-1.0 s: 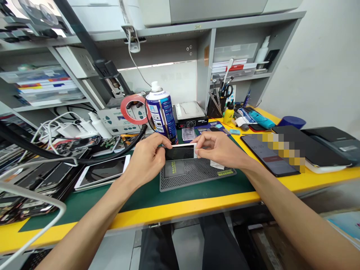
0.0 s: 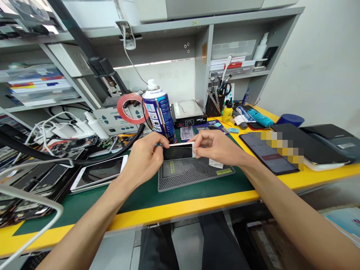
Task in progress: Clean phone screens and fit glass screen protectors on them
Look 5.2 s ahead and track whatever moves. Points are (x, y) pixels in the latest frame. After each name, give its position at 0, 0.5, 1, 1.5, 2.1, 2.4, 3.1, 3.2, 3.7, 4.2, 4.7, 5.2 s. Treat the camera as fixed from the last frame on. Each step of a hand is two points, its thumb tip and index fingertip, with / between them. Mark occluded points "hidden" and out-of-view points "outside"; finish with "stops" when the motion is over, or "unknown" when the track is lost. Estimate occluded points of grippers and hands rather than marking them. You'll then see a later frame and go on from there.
left hand: (157, 148)/(168, 148) (157, 148)/(168, 148) (157, 148)/(169, 148) (157, 148)/(168, 149) (158, 148)/(168, 149) (158, 148)/(168, 149) (155, 148)/(165, 149) (155, 148)/(165, 149) (155, 148)/(165, 149) (154, 149)/(165, 149) (150, 157)/(167, 150) (150, 155)/(165, 150)

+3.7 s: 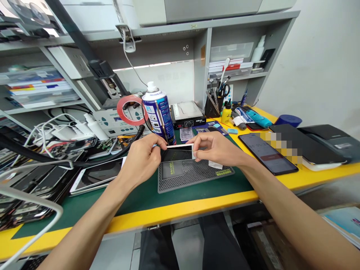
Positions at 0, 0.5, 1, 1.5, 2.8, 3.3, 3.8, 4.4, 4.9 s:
left hand: (154, 150)/(165, 150) (153, 150)/(165, 150) (150, 158)/(166, 151) (150, 157)/(164, 152) (149, 154)/(164, 153) (148, 153)/(162, 152) stops

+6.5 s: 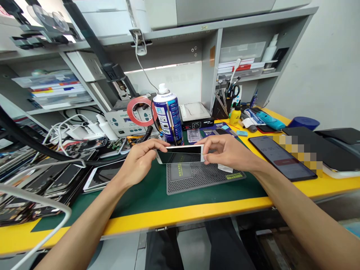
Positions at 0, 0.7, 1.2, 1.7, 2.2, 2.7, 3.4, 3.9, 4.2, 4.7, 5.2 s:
white smartphone: (181, 154) (179, 154) (174, 155) (167, 159) (172, 173) (174, 178) stops
clear glass screen protector: hidden hidden (182, 151) (180, 145) (184, 149) (183, 149) (186, 160) (179, 168) (171, 184) (143, 171) (144, 175)
left hand: (155, 154)/(166, 154) (150, 151)/(162, 152) (159, 149)/(162, 145) (159, 149)/(159, 145) (162, 161)/(164, 158) (156, 155)/(160, 155) (160, 172)/(166, 173) (165, 168)/(160, 156) (157, 178)/(159, 161) (116, 200)/(160, 173) (122, 204)/(151, 197)
right hand: (206, 159)/(207, 159) (206, 157)/(208, 159) (221, 147)/(224, 150) (228, 146)/(230, 144) (219, 147)/(222, 146) (218, 143)/(222, 143) (218, 140)/(219, 141) (197, 179)/(199, 179) (188, 213)/(181, 219) (198, 241)/(191, 236) (183, 218)/(182, 201)

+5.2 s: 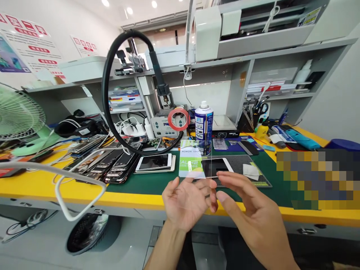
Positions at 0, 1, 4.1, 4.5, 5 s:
white smartphone: (213, 167) (213, 167) (213, 167) (220, 168) (234, 168)
clear glass screen protector: (195, 160) (207, 178) hidden hidden hidden
white cleaning wipe: (251, 172) (251, 172) (251, 172) (253, 171) (273, 163)
left hand: (180, 176)/(201, 174) (188, 199)/(214, 196) unknown
right hand: (222, 194)/(220, 182) (229, 177)/(225, 167) (265, 171)/(262, 170) (254, 166)/(250, 169) (277, 157)/(267, 162)

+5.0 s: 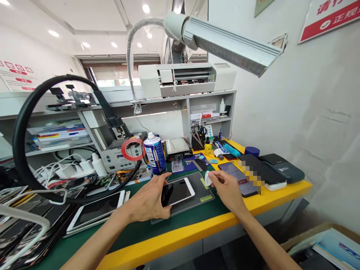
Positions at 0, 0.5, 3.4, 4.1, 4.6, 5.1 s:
white smartphone: (176, 193) (173, 194) (167, 195) (167, 195) (167, 195) (165, 198)
white cleaning wipe: (208, 178) (204, 182) (143, 225) (137, 223) (143, 213) (153, 194)
left hand: (169, 208)/(172, 175) (165, 210)/(166, 183) (165, 246)/(168, 231) (166, 221)/(148, 236) (160, 217)/(162, 244) (148, 215)/(157, 184)

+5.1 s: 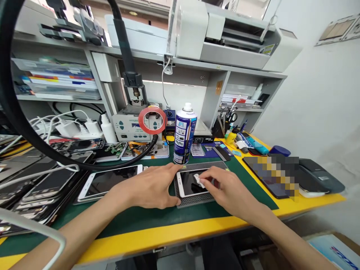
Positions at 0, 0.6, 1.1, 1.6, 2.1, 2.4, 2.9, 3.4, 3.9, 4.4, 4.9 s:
white cleaning wipe: (199, 181) (189, 178) (192, 175) (191, 169) (186, 172) (192, 172) (195, 174) (189, 107) stops
left hand: (181, 200)/(185, 166) (182, 196)/(184, 166) (185, 198)/(186, 168) (192, 166)/(185, 175) (185, 170)/(180, 175) (190, 175)/(188, 177) (194, 172)/(196, 173) (197, 118)/(193, 100) (194, 119)/(192, 103) stops
right hand: (204, 178)/(201, 182) (196, 179)/(190, 184) (191, 169)/(190, 174) (193, 157)/(187, 163) (186, 175)/(183, 169) (191, 166)/(188, 173) (195, 177)/(192, 176) (194, 101)/(188, 105) (194, 104)/(187, 109) stops

